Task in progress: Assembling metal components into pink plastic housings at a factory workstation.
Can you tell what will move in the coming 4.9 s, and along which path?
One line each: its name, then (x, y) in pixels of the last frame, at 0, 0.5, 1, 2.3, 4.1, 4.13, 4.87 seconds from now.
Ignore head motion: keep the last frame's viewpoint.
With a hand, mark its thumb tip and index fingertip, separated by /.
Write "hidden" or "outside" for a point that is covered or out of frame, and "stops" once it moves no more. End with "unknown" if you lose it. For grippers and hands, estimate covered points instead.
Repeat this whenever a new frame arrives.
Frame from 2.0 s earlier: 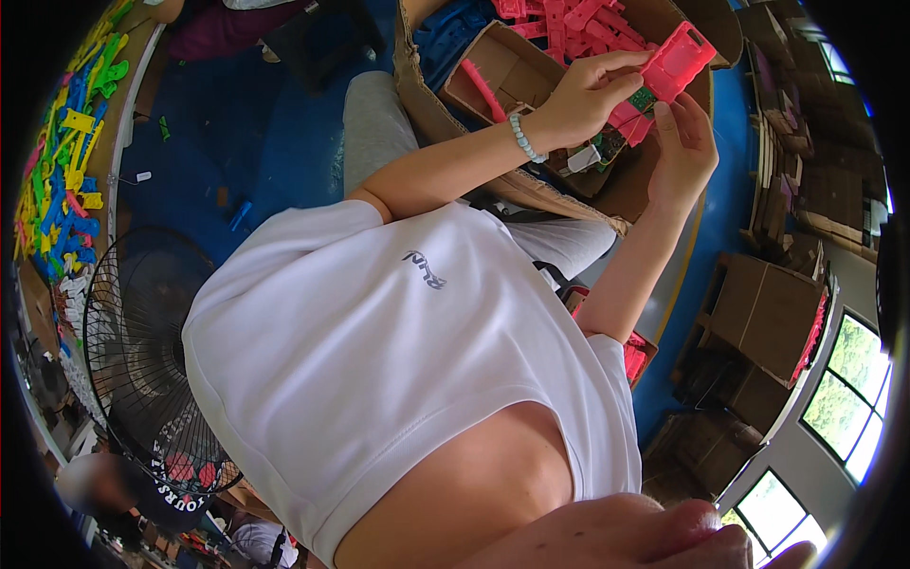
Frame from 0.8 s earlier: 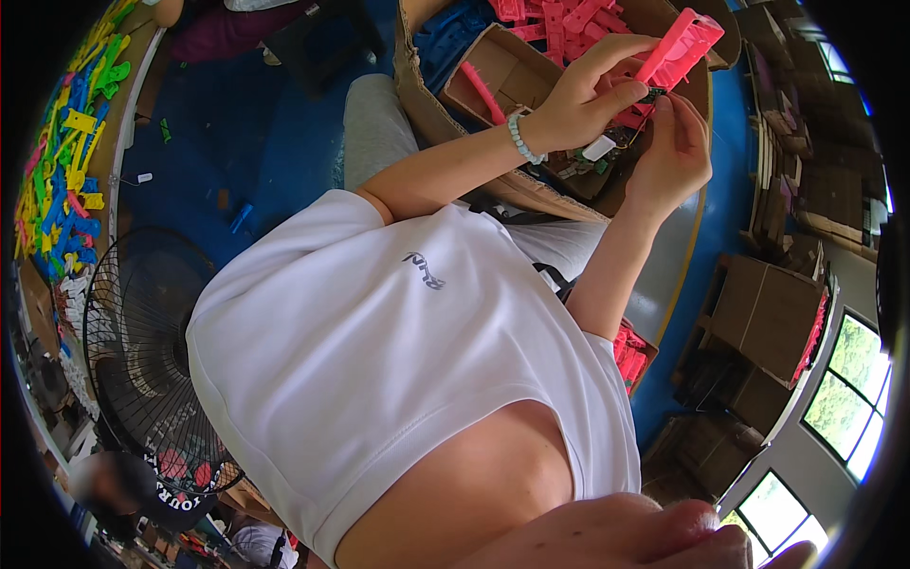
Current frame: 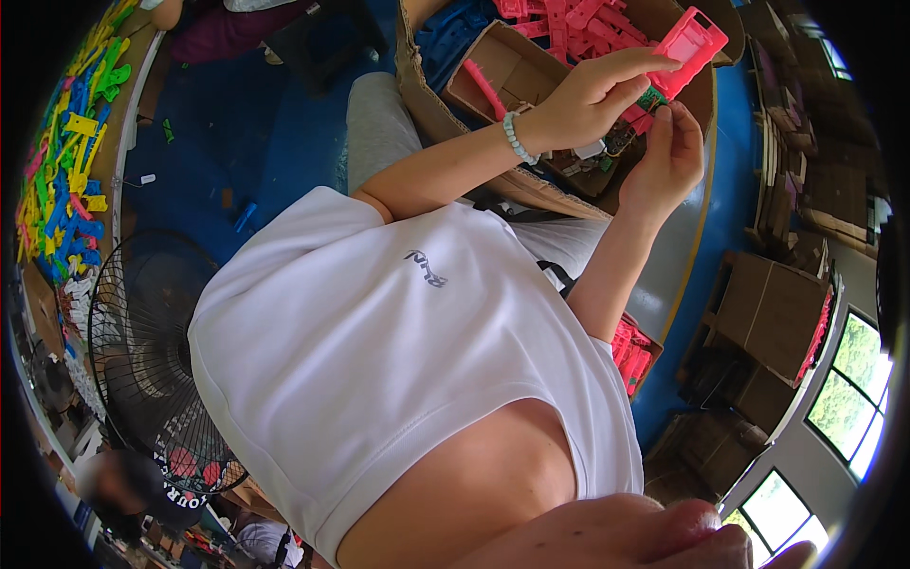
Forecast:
pink plastic housing: (671, 71) (672, 74) (666, 77) (632, 76) (665, 208) (670, 216) (634, 376)
green circuit board with wires: (651, 100) (649, 105) (645, 109) (622, 87) hidden hidden (638, 365)
left hand: (651, 86)/(676, 66) (650, 93)/(681, 79) (642, 91)/(673, 77) (630, 55)/(647, 56) (644, 208)/(659, 181) (648, 218)/(663, 190) (630, 248)/(642, 239)
right hand: (661, 109)/(665, 103) (663, 111)/(667, 102) (664, 116)/(669, 107) (695, 127)/(703, 119) (673, 209)/(692, 199) (674, 219)/(694, 209) (627, 384)/(626, 387)

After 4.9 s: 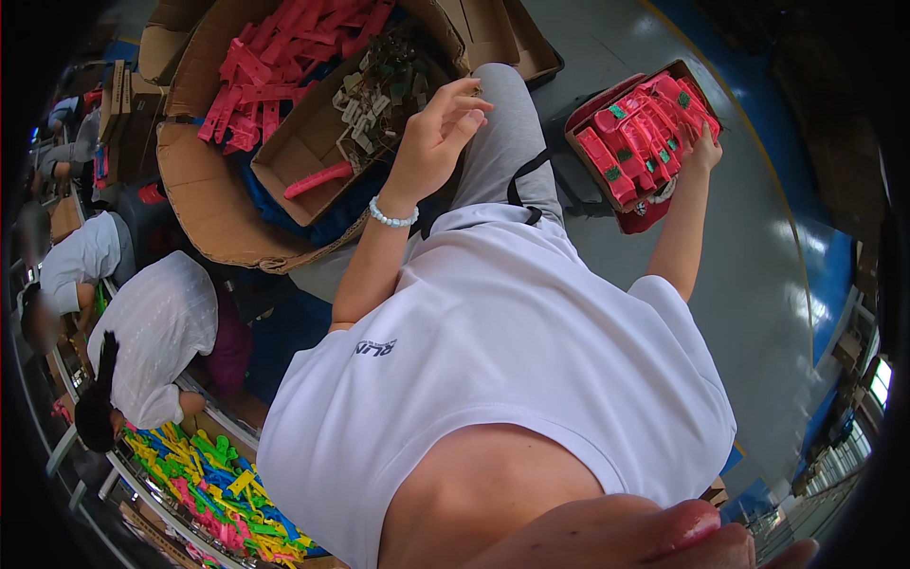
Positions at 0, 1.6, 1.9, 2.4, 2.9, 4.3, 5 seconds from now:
cardboard tray full of pink housings: (643, 135) (656, 122) outside (134, 76) (153, 99) (164, 80) (164, 80)
shallow cardboard tray: (481, 31) hidden hidden hidden hidden (478, 13) (634, 54)
left hand: (473, 115)/(474, 87) (333, 168)/(325, 158) (311, 208)/(299, 201) (310, 216)/(297, 210) (309, 215)/(295, 208) (291, 240)/(290, 230) (290, 228)/(290, 215)
right hand: (698, 125)/(703, 126) (670, 173)/(680, 144) outside (196, 12)/(188, 20) (188, 48)/(193, 51) (506, 61)/(517, 62) (646, 131)/(641, 129)

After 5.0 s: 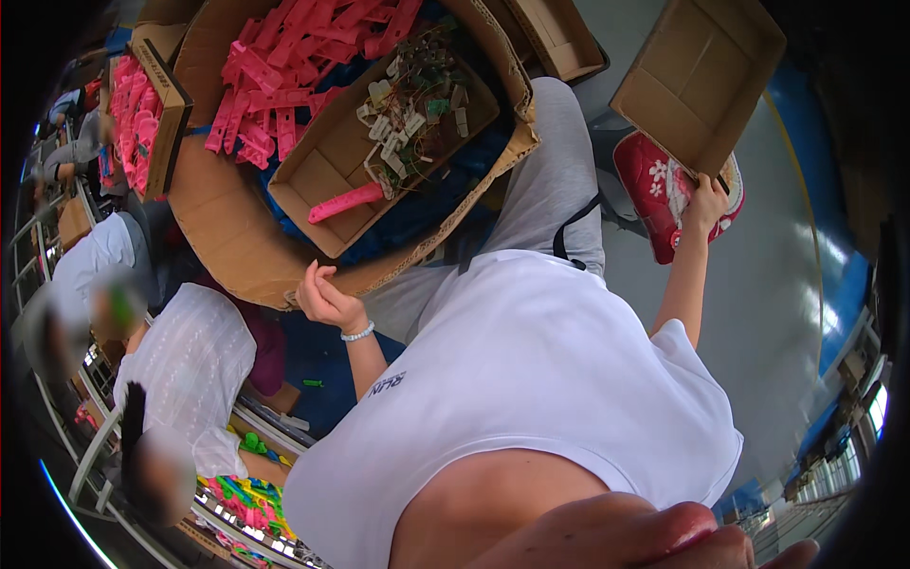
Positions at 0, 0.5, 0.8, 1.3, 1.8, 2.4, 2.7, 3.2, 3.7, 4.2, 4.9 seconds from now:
shallow cardboard tray: (698, 80) (694, 158) (684, 163) (664, 221) stops
pink plastic housing: (346, 202) (346, 202) (360, 196) (315, 219) (281, 289) (267, 263) (254, 228) (318, 278) (303, 260) (244, 279) (249, 288)
green circuit board with wires: hidden hidden hidden hidden hidden (311, 113) (307, 171) (304, 227) (310, 226) (286, 249) (288, 254)
left hand: (320, 276)/(317, 259) (336, 248)/(332, 236) (353, 195)/(354, 167) (293, 211)/(287, 190) (274, 300)/(266, 275) (279, 249)/(271, 247) (308, 209)/(292, 206) (309, 244)/(310, 228) (306, 233)/(302, 211) (244, 271)/(217, 237) (265, 271)/(233, 261)
right hand: (701, 171)/(695, 167) (683, 235)/(684, 236) (708, 215)/(726, 216) (369, 67)/(362, 58) (426, 30)/(417, 19) (312, 107)/(302, 101) (310, 163)/(296, 158) (305, 208)/(279, 210) (296, 234)/(275, 222) (282, 227)/(274, 216) (289, 234)/(282, 217)

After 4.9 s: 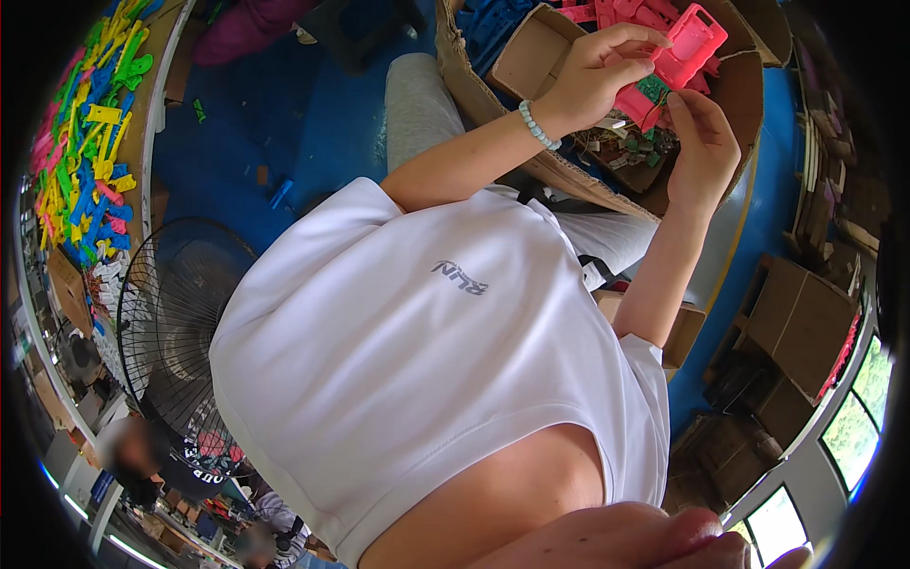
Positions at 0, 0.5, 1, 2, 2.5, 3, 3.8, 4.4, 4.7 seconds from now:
pink plastic housing: (670, 67) (686, 82) (699, 104) (720, 120) (734, 117) (743, 123) (704, 83) (663, 33) (677, 88)
green circuit board with wires: (653, 88) (669, 104) (686, 122) (708, 144) (716, 142) (723, 151) (686, 103) (674, 71) (676, 122)
left hand: (647, 66)/(662, 41) (660, 75)/(680, 55) (673, 91)/(697, 84) (677, 114)/(714, 97) (680, 107)/(724, 94) (695, 106)/(733, 97) (687, 86)/(705, 37) (668, 23)/(664, 2) (677, 56)/(689, 54)
right hand: (672, 97)/(674, 88) (682, 104)/(689, 88) (695, 116)/(702, 100) unknown

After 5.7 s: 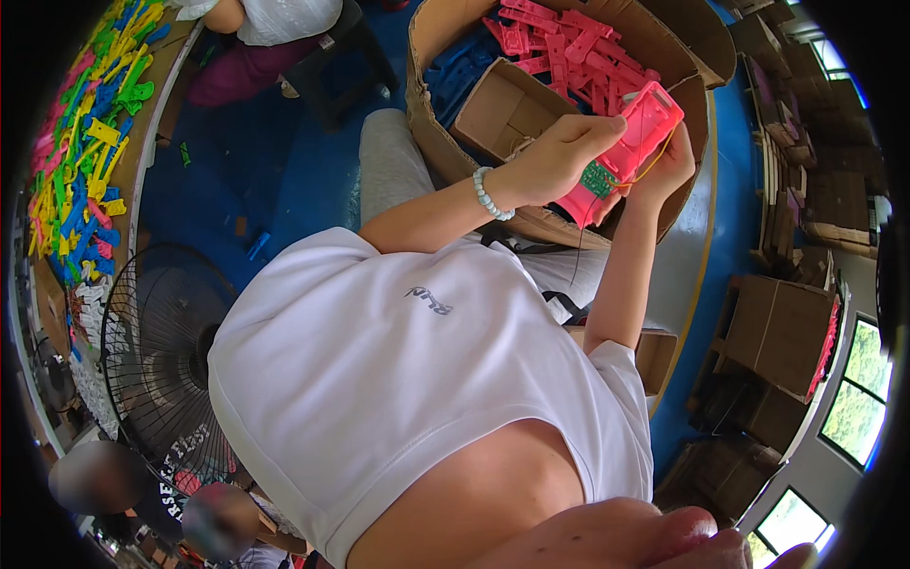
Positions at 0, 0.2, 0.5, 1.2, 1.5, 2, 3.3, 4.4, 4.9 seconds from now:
pink plastic housing: (621, 152) (617, 152) (637, 197) (601, 363) (595, 347) stops
green circuit board with wires: (599, 179) (593, 172) (611, 208) (592, 381) (590, 374) (590, 374) hidden hidden hidden
pink plastic housing: hidden hidden hidden hidden (631, 149) (642, 111) (617, 65) stops
green circuit board with wires: hidden hidden hidden hidden hidden hidden (626, 94) (594, 85) (594, 88)
left hand: (618, 123)/(633, 165) (613, 137)/(602, 143) (613, 193)/(608, 173) (601, 117)/(603, 111) (616, 142)/(616, 136) (621, 121)/(621, 112) (602, 56)/(613, 50) (585, 64)/(598, 33) (590, 75)/(595, 42)
right hand: (644, 119)/(650, 104) (635, 153)/(628, 124) (632, 196)/(631, 180) (595, 365)/(598, 362) (601, 360)/(605, 356) (646, 166)/(645, 175) (638, 100)/(641, 89) (615, 90)/(617, 81) (611, 90)/(620, 84)

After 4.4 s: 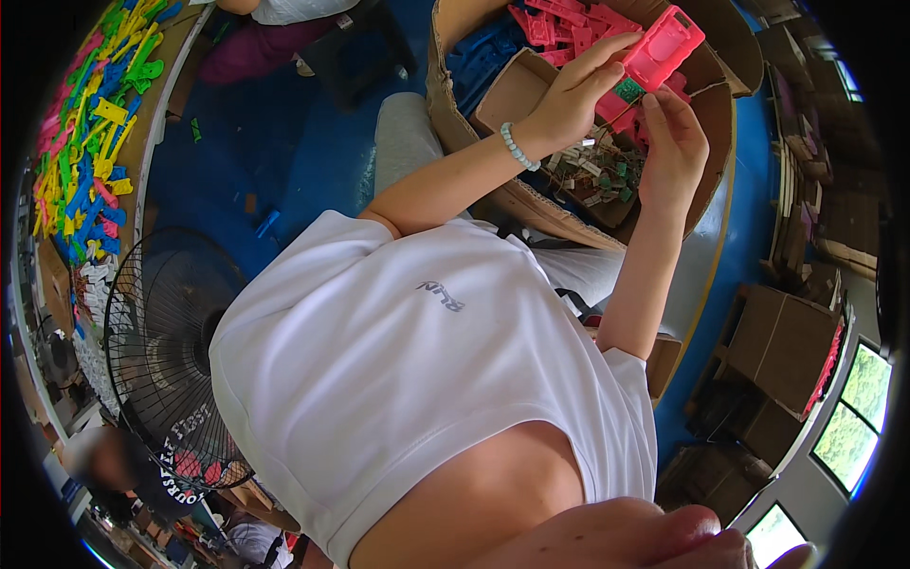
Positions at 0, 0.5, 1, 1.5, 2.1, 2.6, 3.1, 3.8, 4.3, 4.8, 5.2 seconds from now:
pink plastic housing: (648, 65) (650, 68) (658, 78) (661, 85) (656, 56) (640, 98) (640, 133) (654, 135) (663, 188) (652, 366) (591, 371)
green circuit board with wires: (628, 90) (629, 93) (639, 100) (642, 107) (650, 75) (623, 114) (624, 147) (632, 150) (613, 292) (596, 356) (587, 384)
left hand: (623, 69)/(638, 37) (626, 80)/(634, 46) (631, 79)/(640, 48) (633, 86)/(643, 61) (652, 60)/(655, 6) (637, 88)/(650, 76) (640, 124)/(658, 132) (646, 118)/(663, 136) (644, 186)/(654, 159) (643, 164)/(655, 144) (639, 120)/(644, 110)
right hand: (650, 98)/(652, 88) (646, 97)/(656, 91) (659, 108)/(669, 98) (664, 110)/(687, 115) (610, 135)/(598, 121) (711, 116)/(719, 105) (695, 94)/(697, 85) (673, 100)/(678, 85) (670, 184)/(678, 174) (656, 364)/(664, 358) (599, 362)/(601, 359)

